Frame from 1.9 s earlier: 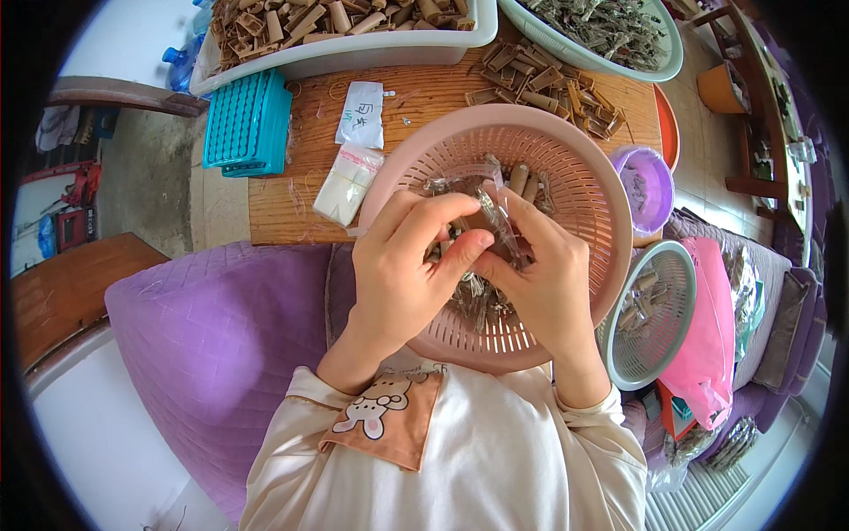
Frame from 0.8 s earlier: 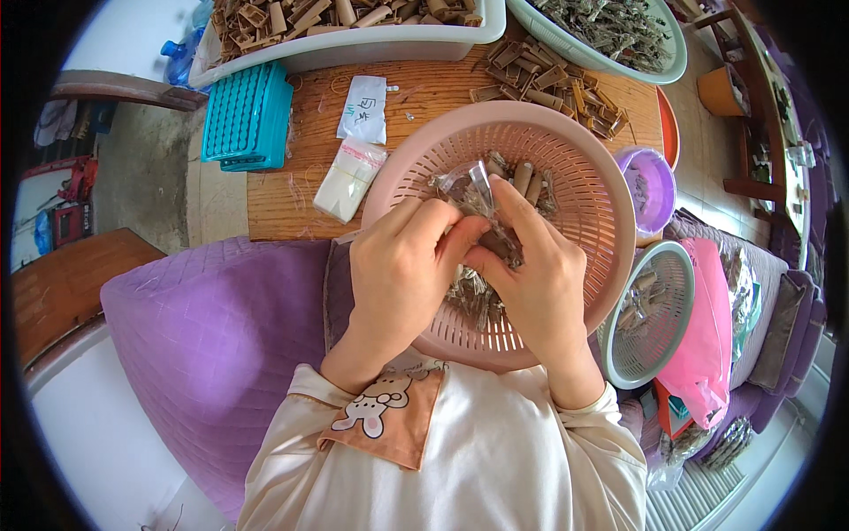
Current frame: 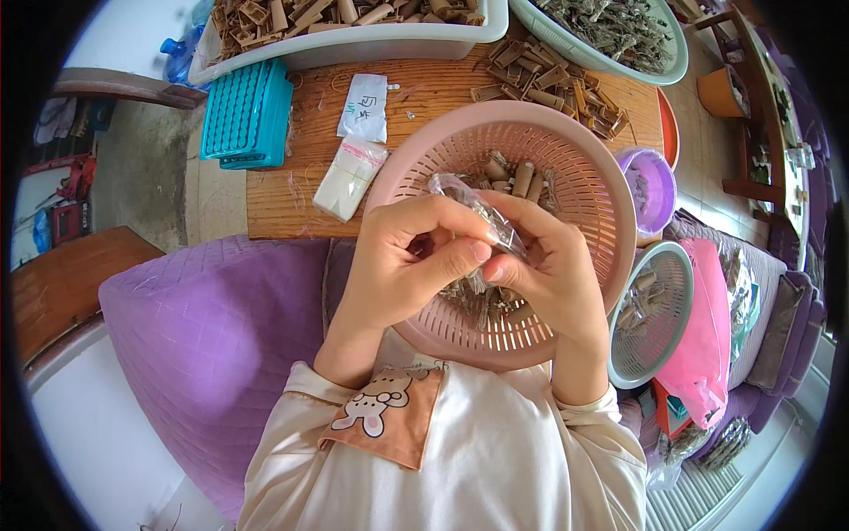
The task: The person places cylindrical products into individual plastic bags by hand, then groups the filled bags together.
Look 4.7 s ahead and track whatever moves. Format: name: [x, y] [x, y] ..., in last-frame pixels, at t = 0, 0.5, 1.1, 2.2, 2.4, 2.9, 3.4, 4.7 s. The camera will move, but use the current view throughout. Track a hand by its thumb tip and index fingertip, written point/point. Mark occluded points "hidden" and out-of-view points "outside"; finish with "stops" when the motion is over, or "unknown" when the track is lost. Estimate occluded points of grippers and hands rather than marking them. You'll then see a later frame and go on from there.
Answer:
small clear plastic bag: [480, 219] [472, 237] [482, 252] [499, 241] [504, 241] [506, 246] [509, 260] [529, 268]
brown cylindrical product with metal fitting: [497, 231] [471, 253] [485, 276] hidden hidden [505, 268] [508, 287] [528, 292]
left hand: [485, 250]/[484, 232] [455, 212]/[452, 173] [487, 245]/[460, 202] [480, 244]/[482, 215] [479, 245]/[483, 216] [482, 240]/[476, 213] [501, 272]/[482, 241] [512, 293]/[505, 260]
right hand: [476, 276]/[483, 199] [470, 277]/[481, 213] [496, 238]/[481, 212] [521, 229]/[527, 207] [524, 233]/[534, 219] [530, 232]/[533, 230] [523, 234]/[527, 233] [549, 253]/[553, 254]

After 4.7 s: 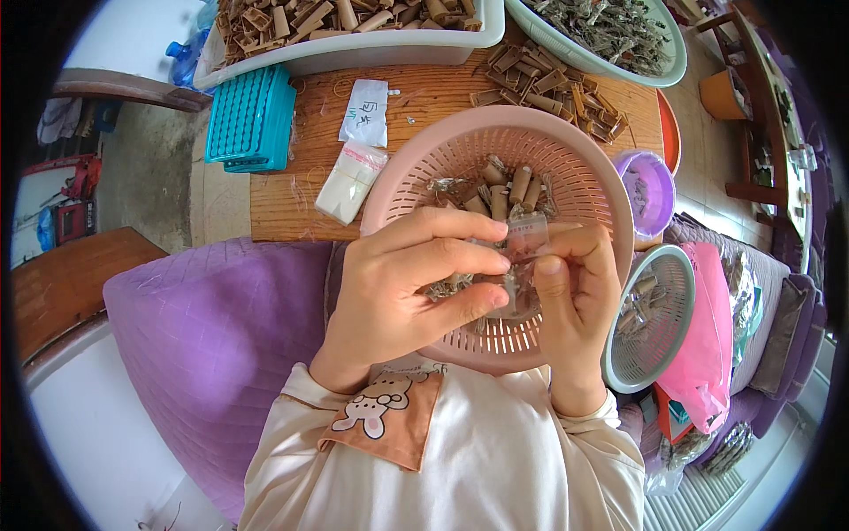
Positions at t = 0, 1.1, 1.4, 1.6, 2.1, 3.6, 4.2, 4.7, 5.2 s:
small clear plastic bag: [520, 271] [492, 260] [520, 272] [522, 279] [548, 305] hidden hidden hidden hidden
brown cylindrical product with metal fitting: [519, 295] [513, 281] [512, 277] [521, 292] [543, 300] hidden hidden hidden hidden
small clear plastic bag: hidden hidden hidden hidden hidden [305, 210] [441, 284] [508, 326] [482, 328]
brown cylindrical product with metal fitting: hidden hidden hidden hidden hidden hidden [513, 193] [526, 208] [561, 204]
left hand: [503, 296]/[494, 263] [403, 166]/[407, 162] [409, 188]/[421, 176] [506, 262]/[489, 248] [474, 264]/[491, 261] [293, 198]/[291, 202] [437, 294]/[445, 238] [495, 301]/[506, 277] [483, 306]/[485, 293]
right hand: [540, 256]/[545, 257] [508, 258]/[500, 236] [557, 248]/[542, 231] [566, 252]/[542, 236] [579, 243]/[572, 270] [510, 235]/[500, 210] [522, 247]/[515, 233] [520, 261]/[538, 175] [583, 249]/[542, 156]

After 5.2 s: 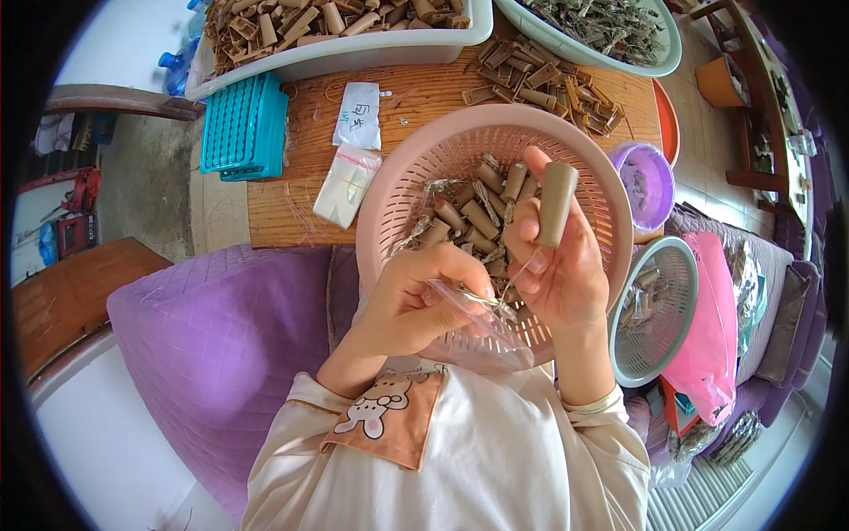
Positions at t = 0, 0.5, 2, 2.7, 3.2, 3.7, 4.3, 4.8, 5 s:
small clear plastic bag: [480, 329] [468, 268] [484, 256] [477, 265] [491, 291] [498, 269] [493, 294] [503, 273] [506, 275]
brown cylindrical product with metal fitting: [556, 203] [523, 246] [525, 236] [523, 262] [491, 286] [492, 283] hidden hidden hidden
left hand: [480, 308]/[483, 294] [430, 244]/[426, 232] [474, 265]/[471, 221] [498, 304]/[478, 222] [502, 316]/[491, 223] [500, 316]/[477, 213] [479, 240]/[486, 232] [486, 274]/[488, 255] [494, 263]/[499, 245]
right hand: [579, 248]/[536, 154] [494, 274]/[503, 215] [551, 255]/[556, 229] [550, 279]/[546, 245] [511, 298]/[508, 265] [513, 275]/[497, 247] [505, 282]/[493, 248] [509, 273]/[497, 234] [508, 280]/[497, 238]

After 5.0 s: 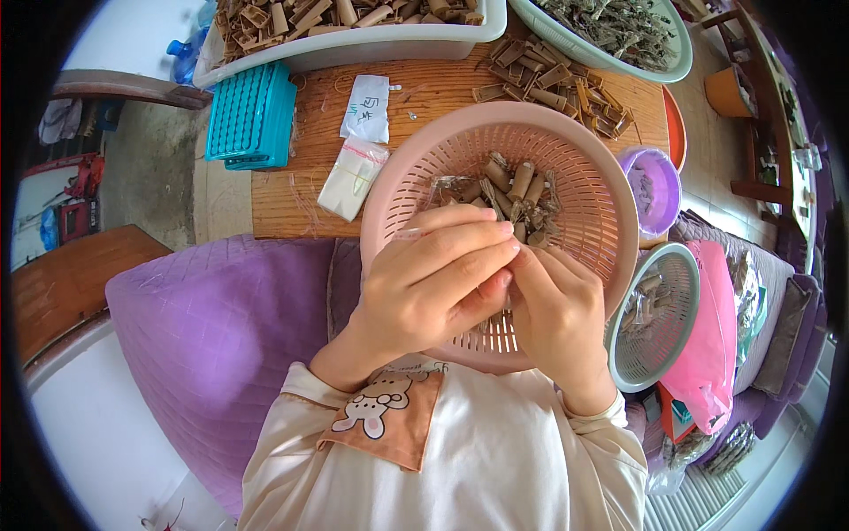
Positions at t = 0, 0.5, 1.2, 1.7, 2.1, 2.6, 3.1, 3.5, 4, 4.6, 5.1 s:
small clear plastic bag: [511, 274] [517, 279] [517, 295] [534, 297] [641, 301] hidden hidden hidden hidden hidden hidden
brown cylindrical product with metal fitting: hidden [509, 287] [513, 308] [526, 289] hidden hidden hidden hidden hidden hidden hidden
small clear plastic bag: hidden hidden hidden hidden hidden hidden [320, 218] [310, 197] [495, 279] [503, 248] [501, 241]
brown cylindrical product with metal fitting: hidden hidden hidden hidden hidden hidden hidden hidden [590, 181] [501, 240] [572, 234]
left hand: [500, 261]/[506, 243] [331, 152]/[325, 143] [510, 266]/[484, 262] [494, 249]/[496, 240] [349, 167]/[351, 161] [336, 186]/[320, 202] [326, 214]/[320, 202] [299, 204]/[297, 203] [467, 311]/[466, 248] [473, 275]/[474, 256] [480, 267]/[474, 223]
right hand: [513, 279]/[503, 236] [530, 270]/[524, 244] [545, 275]/[514, 253] [588, 247]/[557, 254] [672, 262]/[663, 285] [651, 253]/[650, 243] [519, 198]/[527, 189] [539, 209]/[540, 197] [586, 213]/[589, 188] [515, 262]/[505, 231] [597, 260]/[615, 229]

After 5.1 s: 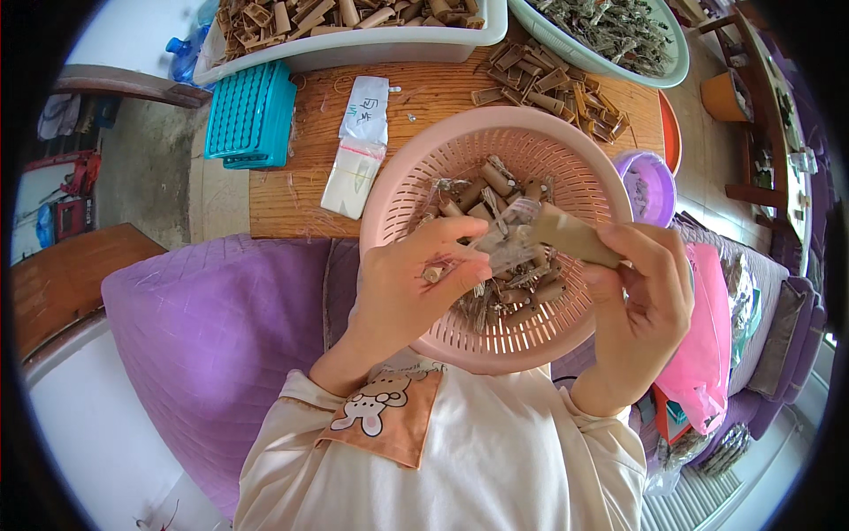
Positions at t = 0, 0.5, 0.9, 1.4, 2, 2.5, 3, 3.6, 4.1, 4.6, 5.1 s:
small clear plastic bag: [501, 242] [497, 273] [505, 278] [521, 251] [494, 305] [491, 284] [516, 312] [513, 313] [532, 305] [548, 317] [574, 267]
brown cylindrical product with metal fitting: [573, 235] [529, 265] [513, 282] [512, 264] [486, 312] [494, 293] [513, 325] [501, 327] [518, 310] [539, 322] [573, 259]
left hand: [481, 267]/[475, 224] [504, 294]/[504, 247] [505, 284]/[504, 236] [492, 264]/[478, 207] [478, 259]/[514, 243] [371, 153]/[374, 150] [490, 269]/[477, 269] [501, 275]/[482, 273] [500, 259]/[493, 261] [518, 295]/[510, 258] [559, 335]/[531, 287]
right hand: [596, 260]/[615, 231] [556, 265]/[553, 235] [509, 292]/[527, 247] [544, 235]/[525, 228] [502, 283]/[505, 270] [522, 272]/[518, 251] [555, 271]/[529, 247] [561, 271]/[538, 259] [581, 262]/[550, 248] [596, 260]/[577, 291] [606, 221]/[599, 255]

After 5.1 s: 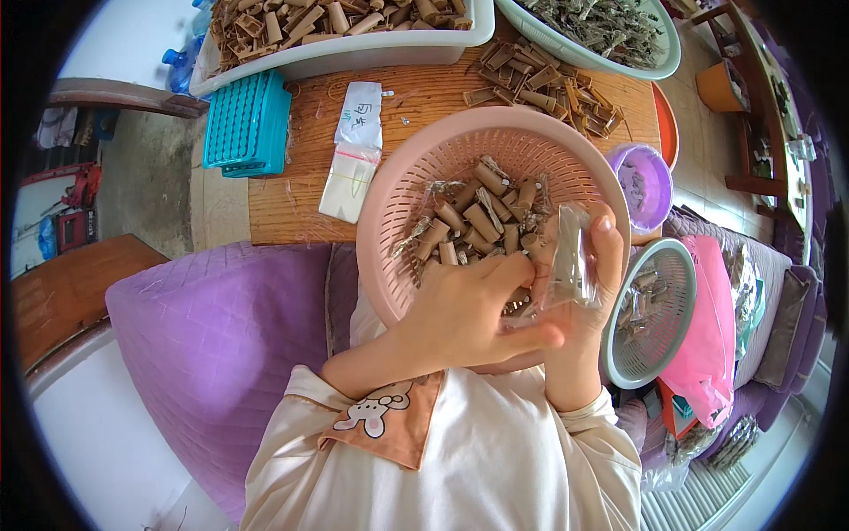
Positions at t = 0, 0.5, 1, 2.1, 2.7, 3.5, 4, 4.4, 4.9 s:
small clear plastic bag: [568, 263] [643, 303] hidden hidden hidden hidden hidden hidden hidden
small clear plastic bag: hidden hidden hidden [407, 321] [476, 259] [472, 239] [472, 249] [476, 262] [491, 272]
brown cylindrical product with metal fitting: hidden hidden hidden [558, 198] [489, 231] [555, 220] [509, 241] [508, 259] [501, 278]
left hand: [556, 331]/[526, 285] [356, 196]/[366, 201] [331, 182]/[316, 198] [388, 299]/[396, 237] [453, 256]/[451, 231] [466, 266]/[431, 205] [491, 270]/[473, 204] [499, 289]/[486, 211] [514, 301]/[506, 216]
right hand: [598, 215]/[593, 249] [679, 264]/[672, 285] [595, 253]/[595, 232] [553, 226]/[547, 188] [508, 254]/[509, 215] [564, 239]/[579, 208] [535, 243]/[529, 219] [533, 260]/[531, 233] [523, 262]/[510, 250]

